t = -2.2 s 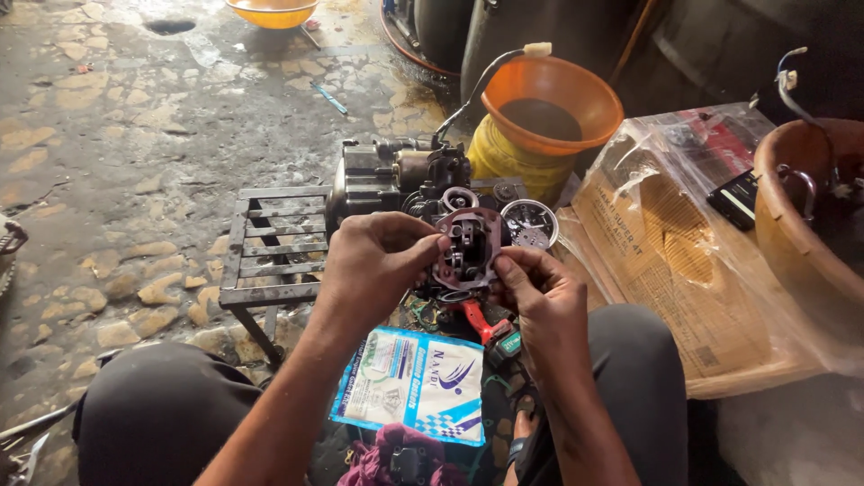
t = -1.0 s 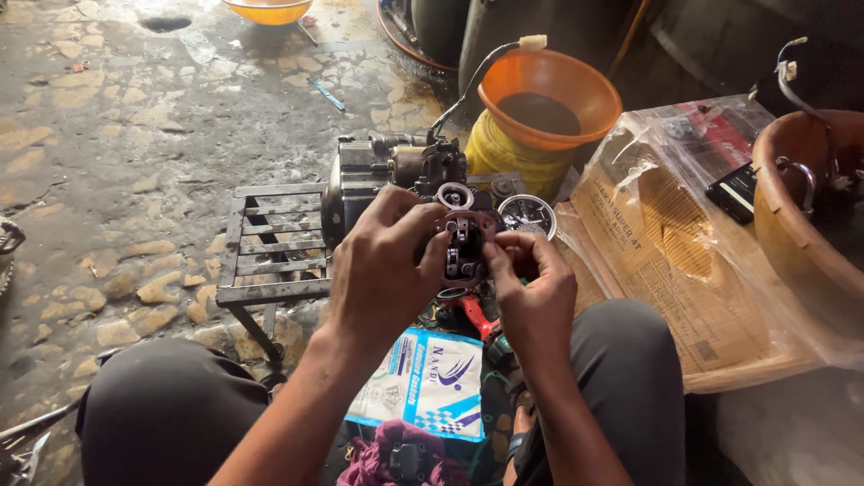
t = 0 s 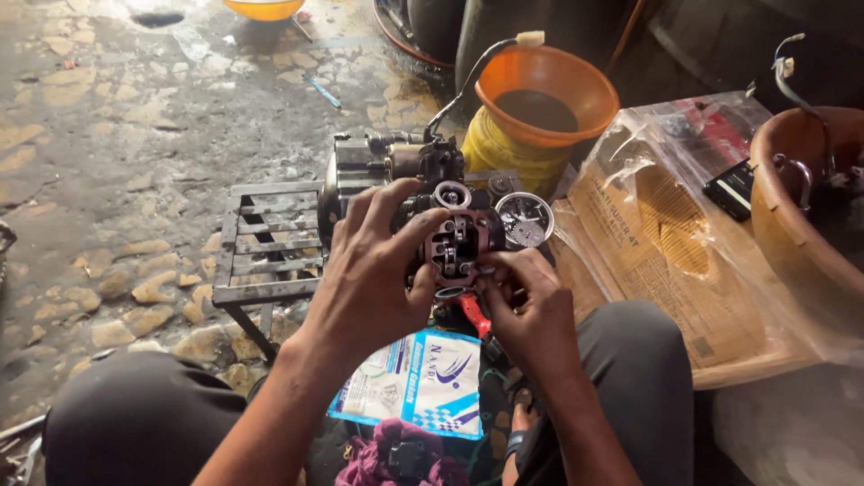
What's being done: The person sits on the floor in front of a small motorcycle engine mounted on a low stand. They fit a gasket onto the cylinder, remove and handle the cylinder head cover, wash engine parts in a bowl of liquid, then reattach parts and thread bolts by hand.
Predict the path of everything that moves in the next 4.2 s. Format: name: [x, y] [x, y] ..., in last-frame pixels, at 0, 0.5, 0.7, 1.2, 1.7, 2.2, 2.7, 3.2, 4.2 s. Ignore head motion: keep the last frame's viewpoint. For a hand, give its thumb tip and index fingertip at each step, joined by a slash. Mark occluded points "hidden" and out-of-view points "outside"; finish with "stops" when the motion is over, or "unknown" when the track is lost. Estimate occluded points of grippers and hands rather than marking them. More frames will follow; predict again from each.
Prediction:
black cylinder head cover: [406, 456] [406, 456] [406, 456] [406, 456] [406, 456] [406, 456] [392, 435] [427, 355] [559, 295]
left hand: [427, 270]/[450, 207] [431, 285]/[441, 209] [430, 283]/[437, 205] [430, 281]/[437, 207] [432, 283]/[439, 205] [436, 288]/[435, 207] [416, 295]/[426, 196] [375, 233]/[382, 177] [391, 241]/[399, 219]
right hand: [483, 279]/[484, 259] [480, 279]/[482, 256] [482, 280]/[488, 258] [493, 273]/[491, 229] [497, 265]/[500, 226] [419, 378]/[414, 373] [407, 462]/[400, 429] [505, 344]/[449, 355] [639, 309]/[573, 271]

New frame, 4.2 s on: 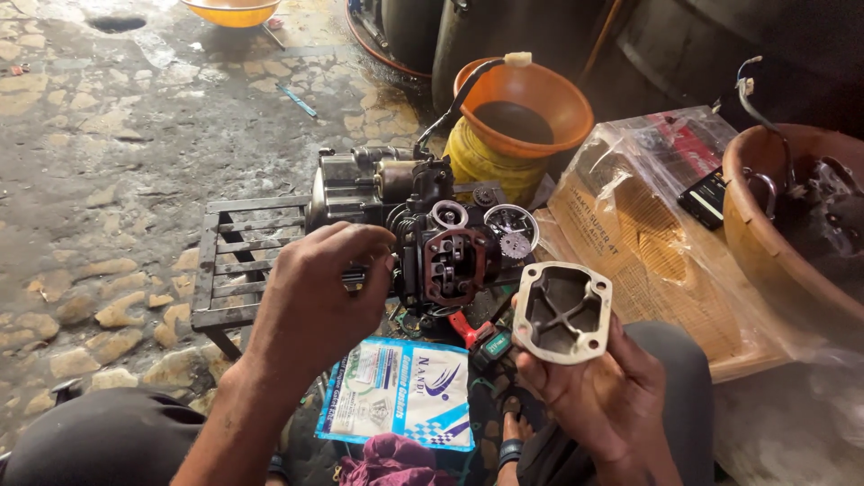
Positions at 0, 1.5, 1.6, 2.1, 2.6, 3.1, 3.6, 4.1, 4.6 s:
black cylinder head cover: [562, 312] [542, 292] [522, 311] [495, 310] [477, 260] [464, 263] [491, 262] [545, 277] [602, 296]
left hand: [387, 260]/[395, 238] [425, 293]/[413, 245] [475, 355]/[469, 267] [493, 345]/[482, 334] [345, 221]/[350, 218] [381, 235]/[377, 235] [442, 317]/[452, 225] [451, 312]/[449, 225] [450, 313]/[448, 227]
right hand: [625, 319]/[561, 283] [590, 290]/[537, 270] [568, 304]/[508, 287] [466, 353]/[520, 293] [443, 296]/[497, 266] [438, 296]/[494, 265] [433, 295]/[490, 260] [498, 289]/[492, 279] [480, 291]/[475, 276]

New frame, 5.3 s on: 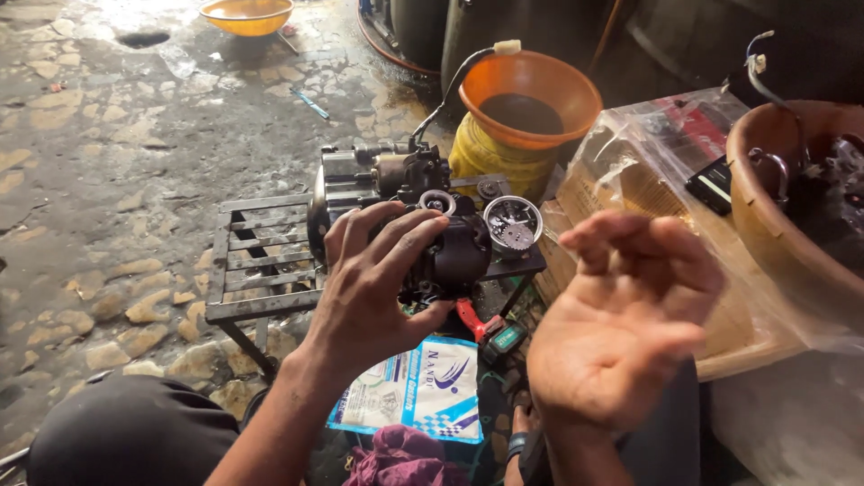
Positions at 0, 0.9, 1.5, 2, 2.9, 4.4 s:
black cylinder head cover: [456, 251] [450, 265] [458, 257] [478, 258] [450, 259] [457, 252]
left hand: [445, 308]/[441, 218] [429, 289]/[439, 217] [454, 307]/[439, 230] [463, 326]/[442, 264] [428, 309]/[437, 222] [426, 286]/[409, 195]
right hand: [628, 285]/[608, 227] [423, 274]/[474, 238] [482, 297]/[465, 230] [461, 295]/[498, 236] [447, 302]/[473, 236] [548, 250]/[494, 242]

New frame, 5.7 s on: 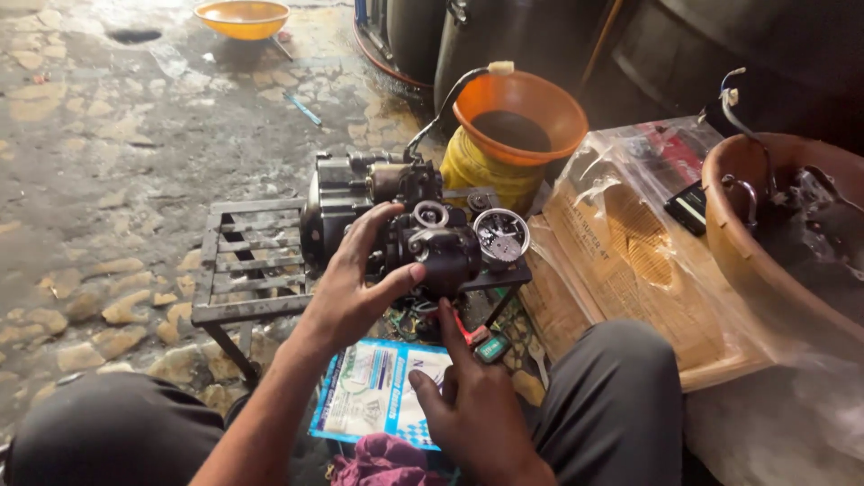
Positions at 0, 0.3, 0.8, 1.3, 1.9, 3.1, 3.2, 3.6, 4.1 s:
black cylinder head cover: [444, 258] [446, 253] [448, 256] [446, 256] [446, 257] [424, 259] [427, 263] [426, 271] [426, 271]
left hand: [421, 273]/[398, 206] [421, 269]/[400, 205] [420, 270]/[402, 204] [420, 267]/[399, 202] [419, 268]/[399, 202] [424, 280]/[402, 211] [424, 279]/[400, 210] [384, 240]/[388, 215] [361, 258]/[357, 232]
right hand: [415, 379]/[446, 294] [411, 376]/[453, 295] [409, 377]/[451, 293] [414, 386]/[439, 305] [419, 385]/[438, 307] [471, 305]/[472, 175] [517, 348]/[481, 200] [505, 226]/[473, 247] [647, 304]/[634, 315]

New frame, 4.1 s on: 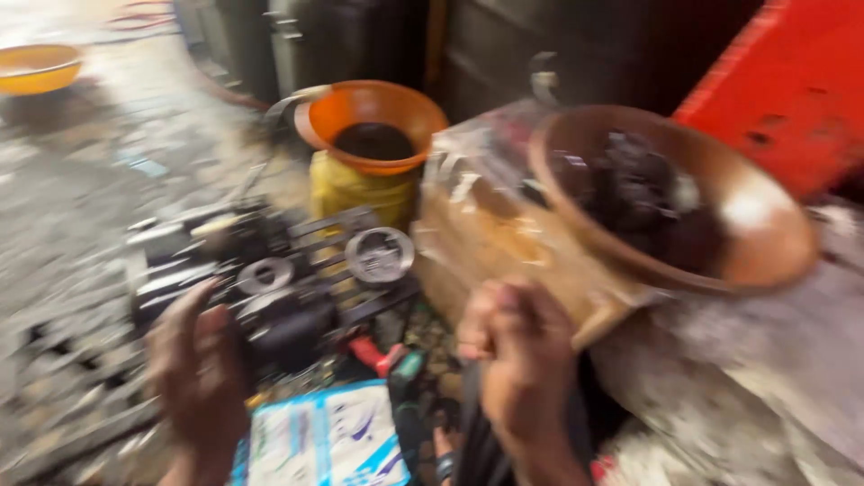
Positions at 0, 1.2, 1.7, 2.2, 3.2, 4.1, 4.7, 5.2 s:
engine side cover with wire lead: [632, 186] [600, 177] outside outside outside stops
brown plastic parts basin: [671, 198] [671, 198] [671, 198] [673, 198] [653, 208] stops
left hand: [214, 320]/[203, 293] [556, 319]/[560, 331] [555, 298]/[561, 298] [598, 253]/[596, 258] [591, 281]/[582, 286] [596, 280]/[590, 282] [592, 292]/[584, 292] [600, 297]/[591, 288]
right hand: [503, 296]/[495, 308] [563, 183]/[597, 126] [823, 151]/outside outside [649, 268]/[644, 257] [620, 238]/[619, 238] [637, 230]/[634, 220] [632, 272]/[635, 261]

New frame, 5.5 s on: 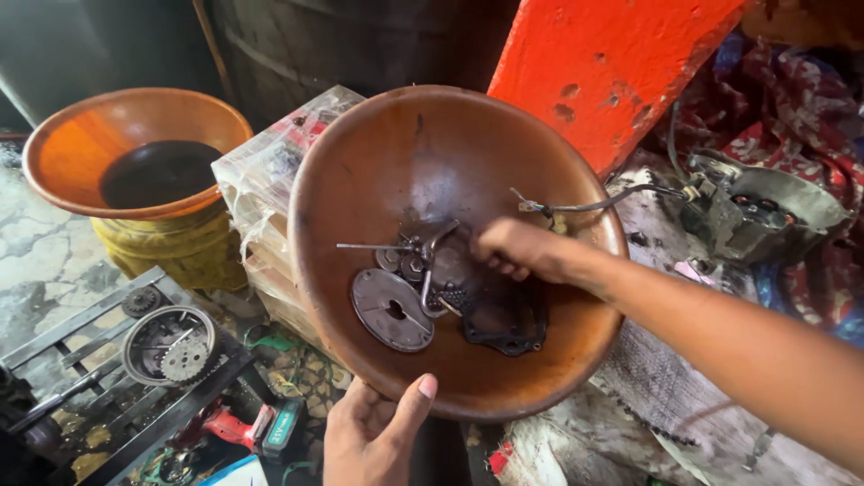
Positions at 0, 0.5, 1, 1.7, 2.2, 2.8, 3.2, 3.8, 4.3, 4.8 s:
bent chrome pipe: [429, 270] [429, 270] [429, 270] [429, 270] [429, 270] [429, 270] [522, 327] [448, 318] [501, 350] [501, 350]
metal timing chain: [451, 296] [451, 296] [451, 296] [451, 296] [451, 296] [451, 296] [451, 296] [451, 296] [523, 239] [534, 248]
dark round sprocket: [452, 259] [445, 252] [434, 256] hidden hidden hidden [447, 256] stops
right hand: [482, 263]/[482, 265] [448, 249]/[449, 242] [426, 239]/[418, 232] [427, 257]/[419, 245] [423, 279]/[429, 260] [454, 289]/[446, 276] [475, 314]/[463, 292] [441, 291]/[456, 268] [539, 204]/[550, 219] [463, 288]/[462, 267]

